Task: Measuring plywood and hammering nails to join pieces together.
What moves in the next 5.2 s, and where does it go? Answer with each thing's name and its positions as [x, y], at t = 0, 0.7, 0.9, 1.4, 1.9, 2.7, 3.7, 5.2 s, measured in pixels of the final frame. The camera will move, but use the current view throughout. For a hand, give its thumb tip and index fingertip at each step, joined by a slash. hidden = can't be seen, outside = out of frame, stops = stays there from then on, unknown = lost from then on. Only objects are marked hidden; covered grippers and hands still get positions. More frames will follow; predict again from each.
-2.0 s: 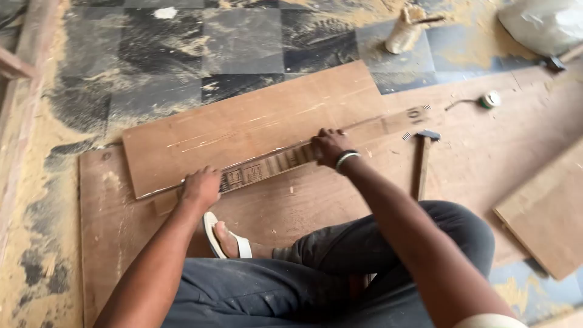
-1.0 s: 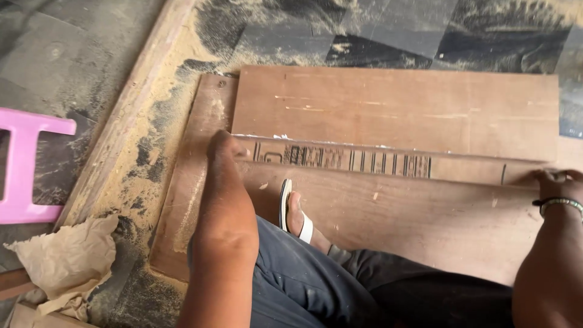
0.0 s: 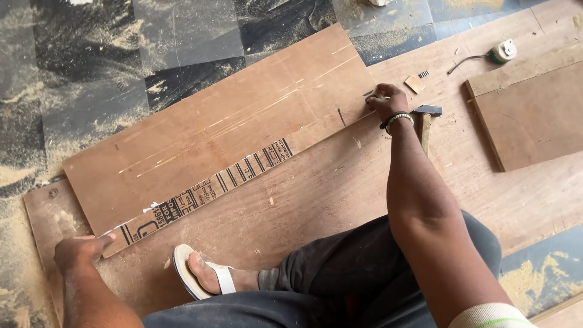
left hand: [112, 238]/[95, 242] [109, 227]/[87, 247] [111, 229]/[94, 243] [108, 229]/[98, 240] [106, 231]/[93, 241] [113, 231]/[92, 245] [103, 235]/[86, 245] [104, 223]/[79, 243]
right hand: [370, 101]/[379, 86] [371, 101]/[381, 88] [371, 102]/[382, 88] [373, 102]/[383, 87] [371, 102]/[379, 89] [369, 101]/[381, 86] [378, 103]/[386, 100] [398, 95]/[400, 86]

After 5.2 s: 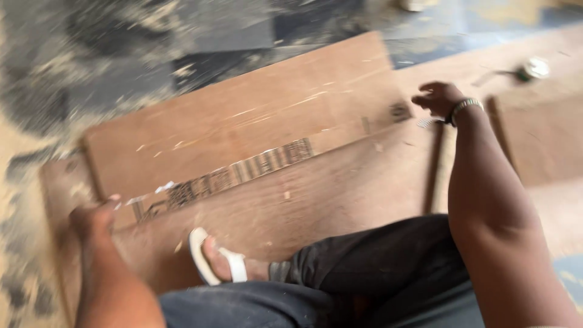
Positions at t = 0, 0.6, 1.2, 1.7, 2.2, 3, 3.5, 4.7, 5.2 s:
narrow printed plywood strip: [266, 163] [270, 171] [272, 171] [281, 167] [271, 176] [271, 176] [271, 176] [271, 176] [297, 158]
wooden-handled hammer: [441, 166] [441, 166] [441, 166] [441, 166] [441, 166] [441, 166] [441, 166] [441, 166] [316, 94]
small corrugated metal fastener: [442, 88] [442, 88] hidden hidden hidden [304, 160] [310, 153] [185, 151] [168, 173]
left hand: [119, 197]/[93, 214] [283, 187]/[286, 167] [267, 189]/[249, 149] [268, 172]/[266, 163] [278, 164]/[294, 160] [303, 175]/[306, 167] [323, 188]/[310, 172] [181, 165]/[178, 162] [146, 207]/[143, 206]
right hand: [415, 100]/[417, 92] [456, 124]/[460, 126] [462, 95]/[458, 91] [482, 91]/[487, 90] [308, 174]/[299, 148] [305, 174]/[310, 165] [315, 163]/[315, 154] [473, 168]/[471, 153] [372, 118]/[358, 117]

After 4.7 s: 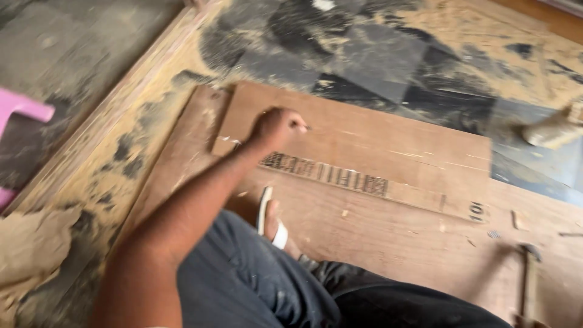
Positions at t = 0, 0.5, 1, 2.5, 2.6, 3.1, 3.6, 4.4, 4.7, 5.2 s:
narrow printed plywood strip: [346, 179] [377, 187] [370, 175] [351, 170] [351, 170] [351, 170] [355, 172] [355, 173] [355, 172] [358, 182]
wooden-handled hammer: [530, 284] [428, 146] [293, 151] [274, 149] [270, 136] [282, 142] [277, 148] [272, 154] [268, 119] [279, 121]
small corrugated metal fastener: [306, 128] [279, 134] [255, 139] [255, 140] [252, 136] [256, 140] [252, 145] stops
left hand: [305, 131]/[303, 128] [251, 147]/[250, 144] [253, 141]/[250, 140] [253, 141]/[249, 140] [252, 141]/[249, 140] [255, 143]/[251, 142] [258, 162]/[238, 131] [250, 136]/[239, 142] [247, 136]/[237, 140] [248, 143]/[237, 145]
right hand: [535, 302]/[538, 291] [462, 194]/[448, 189] [320, 195]/[317, 185] [307, 179]/[309, 162] [303, 176]/[306, 158] [309, 179]/[312, 168] [306, 185]/[309, 176] [304, 186]/[305, 179] [302, 173]/[301, 166] [304, 171]/[308, 169]

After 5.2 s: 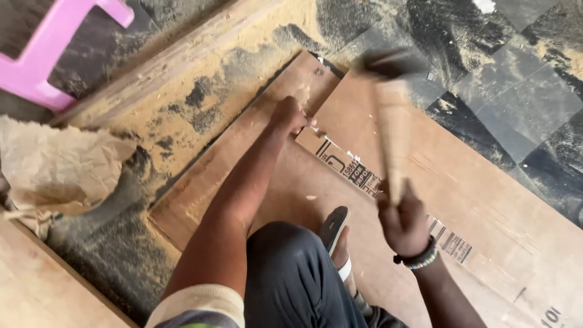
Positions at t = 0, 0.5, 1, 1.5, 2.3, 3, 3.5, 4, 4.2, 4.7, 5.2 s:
wooden-handled hammer: [394, 135] [451, 123] [490, 143] [468, 176] [476, 136] [370, 160] [370, 149] [373, 139] [447, 187] [362, 177] [354, 172]
left hand: [314, 122]/[301, 117] [313, 122]/[300, 119] [316, 124]/[303, 119] [316, 123]/[304, 119] [315, 122]/[303, 119] [314, 122]/[303, 119] [315, 127]/[304, 123] [317, 125]/[308, 119] [319, 126]/[306, 120] [309, 115]/[295, 104] [303, 116]/[294, 102]
right hand: [383, 195]/[384, 192] [396, 191]/[393, 181] [397, 194]/[394, 190] [407, 184]/[401, 187] [395, 203]/[388, 208] [377, 196]/[386, 200] [381, 198]/[387, 195] [376, 203]/[377, 200] [377, 217]/[372, 217] [370, 216]/[375, 222] [373, 212]/[374, 207]

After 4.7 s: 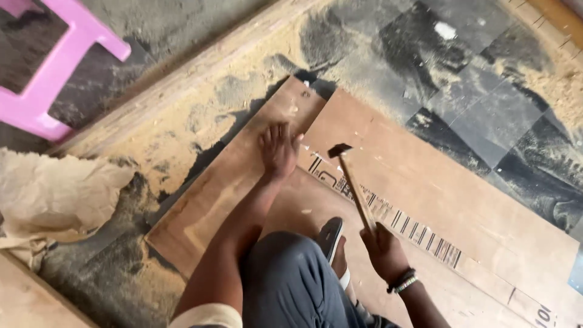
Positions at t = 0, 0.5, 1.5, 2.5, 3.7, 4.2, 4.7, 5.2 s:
narrow printed plywood strip: [421, 236] [421, 236] [421, 236] [421, 236] [523, 275] [525, 276] [496, 262] [491, 266]
wooden-handled hammer: [355, 191] [347, 188] [354, 158] [407, 171] outside outside outside outside
left hand: [302, 135]/[289, 125] [296, 136]/[287, 123] [293, 139]/[283, 124] [296, 144]/[288, 128] [463, 286]/[494, 253] [479, 288]/[497, 252] [477, 287]/[494, 275] [481, 292]/[496, 280]
right hand: [366, 229]/[371, 235] [369, 224]/[369, 220] [374, 212]/[379, 212] [381, 219]/[382, 217] outside outside outside outside

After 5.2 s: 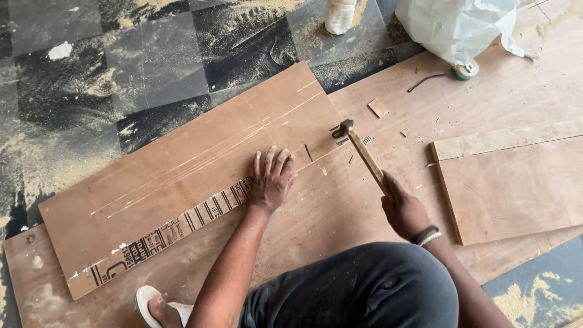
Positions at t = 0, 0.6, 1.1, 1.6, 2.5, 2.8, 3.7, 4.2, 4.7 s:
wooden-handled hammer: [369, 164] [390, 153] [408, 166] [403, 170] [403, 170] [403, 170] [377, 150] [368, 148] [376, 149]
small corrugated metal fastener: [367, 140] [367, 140] [367, 140] [358, 143] [341, 148] [321, 123] [319, 128] stops
left hand: [296, 176]/[291, 156] [295, 177]/[290, 158] [294, 175]/[290, 157] [289, 175]/[288, 159] [341, 141]/[339, 138] [320, 117]/[318, 115] [315, 121]/[315, 119] stops
right hand: [383, 197]/[388, 171] [400, 173]/[388, 175] [401, 190]/[403, 195] [373, 141]/[370, 130] [347, 149]/[348, 146] [378, 160]/[396, 139] [380, 174]/[380, 166] [374, 170]/[372, 162] [378, 174]/[375, 166]

